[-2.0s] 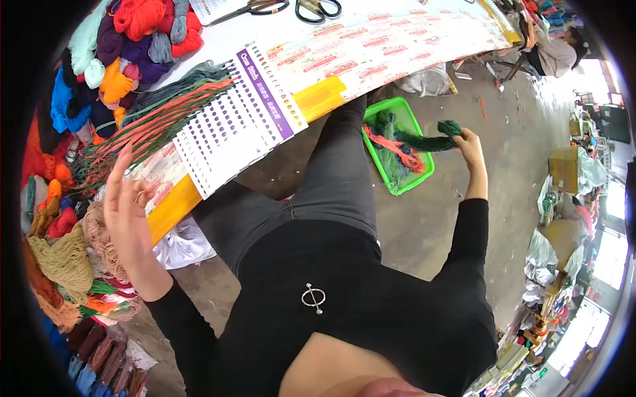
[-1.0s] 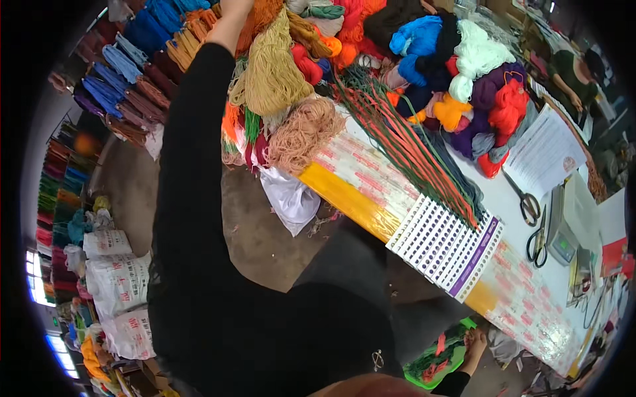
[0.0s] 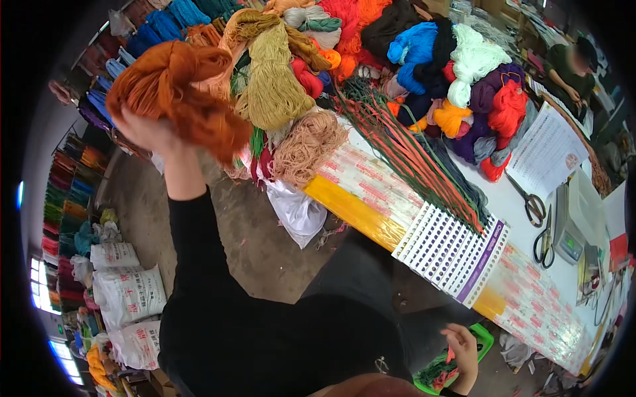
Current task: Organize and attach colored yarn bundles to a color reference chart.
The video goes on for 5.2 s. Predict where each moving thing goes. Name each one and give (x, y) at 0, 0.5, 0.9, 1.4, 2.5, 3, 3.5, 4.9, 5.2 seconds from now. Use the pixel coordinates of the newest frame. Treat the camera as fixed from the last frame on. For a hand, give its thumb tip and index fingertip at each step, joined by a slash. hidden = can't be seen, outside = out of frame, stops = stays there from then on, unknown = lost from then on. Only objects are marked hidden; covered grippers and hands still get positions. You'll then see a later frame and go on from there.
rust-orange yarn skein: (179, 91) (339, 213) (362, 221) (361, 218) (349, 237) (368, 238) (363, 247) (390, 302) (371, 262)
left hand: (130, 99)/(128, 85) (316, 223)/(323, 206) (337, 225)/(346, 202) (357, 225)/(364, 191) (321, 176)/(337, 188) (332, 270)/(339, 273) (338, 274)/(345, 270) (387, 263)/(382, 272) (316, 215)/(346, 240)
right hand: (449, 339)/(450, 330) (360, 246)/(373, 208) (385, 239)/(381, 214) (370, 239)/(366, 227) (404, 257)/(386, 267) (403, 266)/(393, 249) (405, 265)/(389, 255) (444, 325)/(398, 330) (447, 327)/(431, 305)

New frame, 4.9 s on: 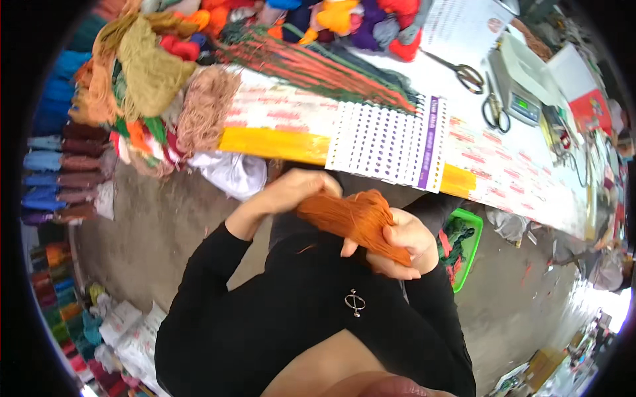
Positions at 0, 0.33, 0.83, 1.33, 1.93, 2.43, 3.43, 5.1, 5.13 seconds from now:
rust-orange yarn skein: (356, 218) (324, 190) (116, 72) (161, 82) (274, 113) (273, 110) (275, 110) (250, 107) (255, 112)
thin bunch of rust-orange strands: hidden hidden hidden hidden hidden (344, 120) (369, 112) (458, 136) (448, 139)
left hand: (319, 179)/(323, 192) (211, 165)/(258, 174) unknown
right hand: (399, 219)/(351, 244) (408, 220)/(378, 202) (264, 132)/(265, 108) (313, 125)/(315, 101) (353, 132)/(348, 139) (370, 130)/(360, 139) (396, 120)/(386, 124) (409, 103)/(411, 96) (386, 106)/(389, 99)

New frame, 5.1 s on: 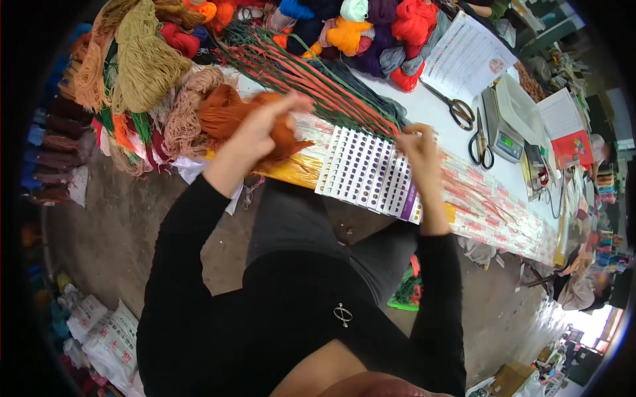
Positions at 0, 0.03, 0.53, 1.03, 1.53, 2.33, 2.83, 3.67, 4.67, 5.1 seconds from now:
rust-orange yarn skein: (248, 119) (252, 125) (262, 125) (263, 122) (268, 126) (241, 120) (266, 119) stops
thin bunch of rust-orange strands: (452, 181) (442, 183) (419, 173) (419, 172) (342, 122) (289, 90) (291, 106) stops
left hand: (289, 97)/(300, 101) (303, 106)/(312, 113) (337, 134)/(335, 140) (337, 127)/(334, 136) (294, 75)/(306, 71) (223, 36)/(222, 49) (334, 106)/(354, 116) (318, 91)/(338, 95) (318, 92)/(345, 96) (317, 92)/(344, 96)
right hand: (407, 137)/(409, 130) (383, 137)/(387, 130) (349, 128)/(345, 133) (346, 129)/(348, 133) (346, 132)/(352, 131) (329, 139)/(343, 129) (344, 127)/(340, 132) (369, 132)/(358, 137) (357, 136)/(347, 145) (358, 137)/(347, 145)

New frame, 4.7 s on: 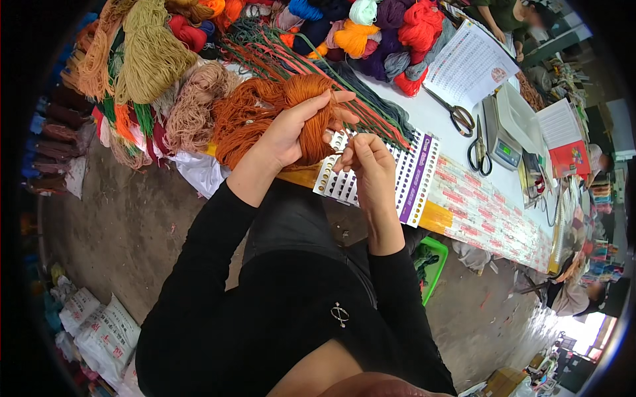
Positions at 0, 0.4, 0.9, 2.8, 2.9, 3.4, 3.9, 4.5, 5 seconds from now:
rust-orange yarn skein: (270, 117) (269, 117) (270, 117) (212, 98) (237, 101) (264, 115) (265, 112) (260, 118) (242, 111)
thin bunch of rust-orange strands: (346, 136) (345, 136) (345, 137) (513, 221) (493, 212) (430, 183) (429, 185) (392, 170) (298, 90)
left hand: (325, 91)/(350, 97) (323, 92)/(349, 97) (324, 92)/(351, 99) (122, 16)/(137, 6) (226, 27)/(238, 26) (345, 130)/(346, 139) (343, 125)/(340, 130) (320, 96)/(319, 99) (245, 33)/(249, 40)
right hand: (361, 137)/(350, 146) (362, 138)/(350, 146) (360, 138)/(350, 147) (554, 195)/(556, 188) (500, 166)/(504, 159) (358, 133)/(355, 139) stops

